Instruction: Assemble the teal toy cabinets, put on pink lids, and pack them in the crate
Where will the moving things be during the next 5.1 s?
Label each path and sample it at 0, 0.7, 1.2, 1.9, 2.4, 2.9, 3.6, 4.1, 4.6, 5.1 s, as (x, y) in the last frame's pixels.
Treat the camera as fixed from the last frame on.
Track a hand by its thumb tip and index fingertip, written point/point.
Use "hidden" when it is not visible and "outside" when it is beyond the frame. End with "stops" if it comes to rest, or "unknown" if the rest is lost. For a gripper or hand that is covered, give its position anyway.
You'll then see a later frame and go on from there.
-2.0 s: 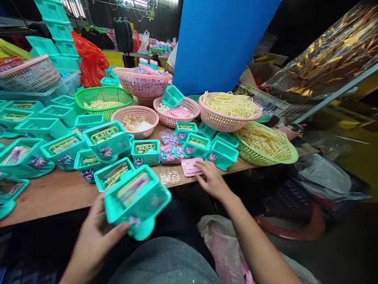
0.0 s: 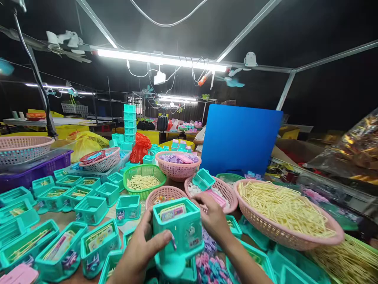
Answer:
teal toy cabinet: (177, 233) (148, 191) (152, 190) (170, 182) (168, 176) (174, 175) (183, 227) (208, 263) (203, 257) (206, 256)
pink lid: hidden (187, 153) (207, 207) (195, 234) stops
purple plastic dispenser piece: hidden hidden hidden hidden hidden hidden (200, 211) (214, 256) (217, 272) outside
left hand: (169, 225)/(164, 202) (137, 189)/(135, 189) (141, 184)/(138, 187) (170, 188)/(167, 173) (169, 183)/(172, 170) (175, 181)/(176, 165) (177, 218)/(174, 210) (198, 245)/(192, 238) (202, 255)/(186, 242) (202, 282)/(186, 249)
right hand: (193, 198)/(190, 200) (192, 150)/(190, 153) (204, 196)/(203, 199) (185, 165)/(185, 163) (193, 165)/(194, 164) (183, 154)/(185, 153) (207, 213)/(194, 199) (233, 264)/(220, 235) (222, 281)/(221, 266) outside

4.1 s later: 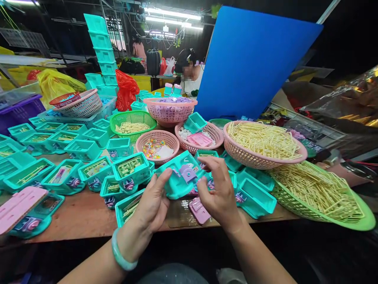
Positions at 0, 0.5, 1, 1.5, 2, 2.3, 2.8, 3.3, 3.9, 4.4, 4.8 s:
teal toy cabinet: (179, 175) (176, 173) (177, 175) (181, 178) (181, 179) (181, 179) (179, 182) (186, 188) (185, 190) (186, 195) (190, 198)
purple plastic dispenser piece: (188, 173) (189, 182) (185, 192) (189, 196) (187, 195) (190, 199) (187, 205) (192, 216) (192, 219) (193, 224) (193, 229)
left hand: (174, 166)/(171, 164) (176, 172)/(166, 167) (175, 188)/(165, 171) (181, 193)/(166, 175) (182, 193)/(166, 176) (185, 197)/(166, 176) (191, 216)/(164, 172) (187, 223)/(169, 174) (185, 224)/(168, 175) (194, 239)/(166, 178) (188, 236)/(170, 176)
right hand: (203, 177)/(196, 158) (192, 186)/(193, 178) (183, 199)/(189, 189) (185, 202)/(191, 193) (186, 202)/(190, 192) (188, 207)/(192, 194) (188, 213)/(187, 201) (190, 215)/(213, 178) (185, 226)/(193, 211) (187, 224)/(198, 211) (189, 228)/(209, 175)

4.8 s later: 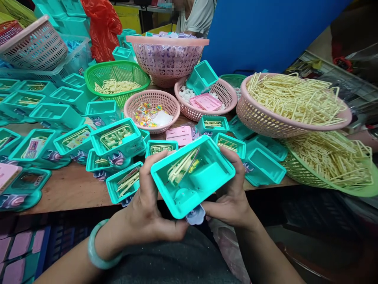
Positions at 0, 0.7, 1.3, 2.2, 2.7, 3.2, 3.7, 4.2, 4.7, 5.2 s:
teal toy cabinet: (193, 177) (194, 177) (187, 178) (182, 202) (180, 196) (179, 195) stops
purple plastic dispenser piece: (196, 215) (196, 210) (182, 197) (176, 203) (176, 194) (175, 192) stops
left hand: (188, 215)/(165, 151) (191, 218)/(166, 148) (190, 207)/(164, 145) (171, 190)/(171, 180) (169, 184)/(172, 177) (166, 183)/(171, 176) (166, 183)/(171, 177) (166, 183)/(171, 175) stops
right hand: (189, 208)/(221, 148) (191, 206)/(213, 149) (184, 200)/(201, 143) (203, 188)/(199, 169) (202, 155)/(198, 157) (200, 159)/(198, 155) (201, 155)/(197, 155) (201, 154)/(194, 152) (200, 153)/(198, 157) (201, 159)/(199, 163)

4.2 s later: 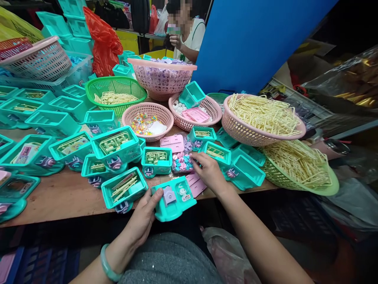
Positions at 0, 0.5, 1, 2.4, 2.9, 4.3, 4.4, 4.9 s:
pink lid: (197, 184) (197, 184) (197, 184) (197, 184) (198, 188) (181, 188) stops
purple plastic dispenser piece: (169, 195) (169, 193) (170, 193) (179, 208) (172, 219) hidden hidden hidden
small pink knob: hidden hidden (195, 161) (181, 211) (174, 221) hidden hidden hidden
left hand: (162, 186)/(166, 180) (161, 184)/(165, 180) (163, 184)/(165, 178) (174, 202)/(163, 184) (168, 213)/(160, 187) (175, 206)/(175, 174) (175, 203)/(175, 172) (176, 199)/(171, 172)
right hand: (193, 160)/(187, 158) (192, 159)/(190, 164) (193, 163)/(192, 167) (189, 204)/(188, 210) (202, 195)/(195, 181) (181, 207)/(175, 172) (181, 205)/(174, 172) (186, 212)/(172, 182)

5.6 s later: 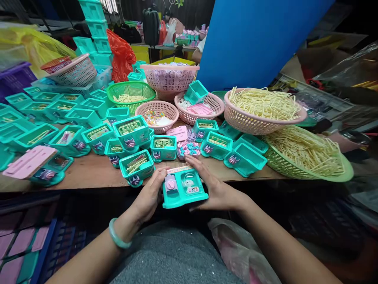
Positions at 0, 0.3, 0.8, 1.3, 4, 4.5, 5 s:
teal toy cabinet with pink lid: (39, 166) (39, 166) (39, 166) (48, 173) hidden (47, 168) (47, 168)
teal toy cabinet: (183, 189) (169, 198) (43, 258) outside hidden outside outside
teal toy cabinet: (70, 142) (70, 142) (70, 142) (70, 142) hidden (171, 203) (174, 185)
pink lid: (180, 169) (162, 178) (14, 245) outside hidden hidden hidden
purple plastic dispenser piece: (171, 185) (157, 197) (21, 277) hidden hidden hidden hidden
small pink knob: (171, 185) (157, 198) (19, 281) hidden hidden hidden hidden
pink lid: hidden hidden hidden hidden outside (208, 165) (208, 159)
pink lid: hidden hidden hidden hidden outside (203, 179) (203, 173)
left hand: (165, 167)/(174, 166) (159, 231)/(155, 170) outside/(30, 231) outside unknown
right hand: (191, 210)/(188, 158) (176, 212)/(173, 173) (85, 240)/(33, 223) (64, 167)/(37, 162) outside (208, 167)/(210, 159) (212, 166)/(213, 165)

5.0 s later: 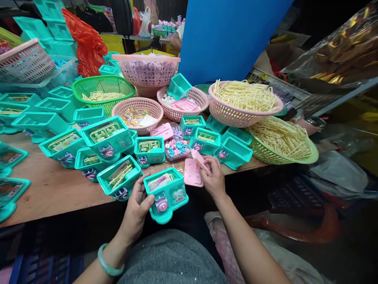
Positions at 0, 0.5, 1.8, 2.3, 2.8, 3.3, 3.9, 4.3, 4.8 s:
teal toy cabinet: (166, 194) (173, 255) (172, 270) (172, 261) (69, 246) (49, 222) (27, 197) stops
teal toy cabinet: (119, 178) (119, 178) (119, 178) (119, 178) (119, 178) (119, 178) (123, 189) (161, 180) (162, 182)
pink lid: (200, 161) (176, 225) (173, 238) (173, 235) (60, 232) (38, 212) (13, 189) stops
pink lid: (193, 173) (193, 173) (193, 173) (193, 173) (193, 173) (193, 173) (193, 174) (202, 169) (162, 171)
left hand: (153, 192)/(149, 175) (169, 238)/(168, 202) (163, 249)/(173, 218) (164, 258)/(169, 225) (67, 269)/(30, 246) unknown
right hand: (203, 166)/(204, 165) (183, 247)/(177, 221) (184, 257)/(173, 236) (185, 281)/(174, 227) (103, 267)/(74, 245) (181, 205)/(171, 196) (204, 185)/(193, 176) (197, 179)/(201, 166) (179, 184)/(152, 175)

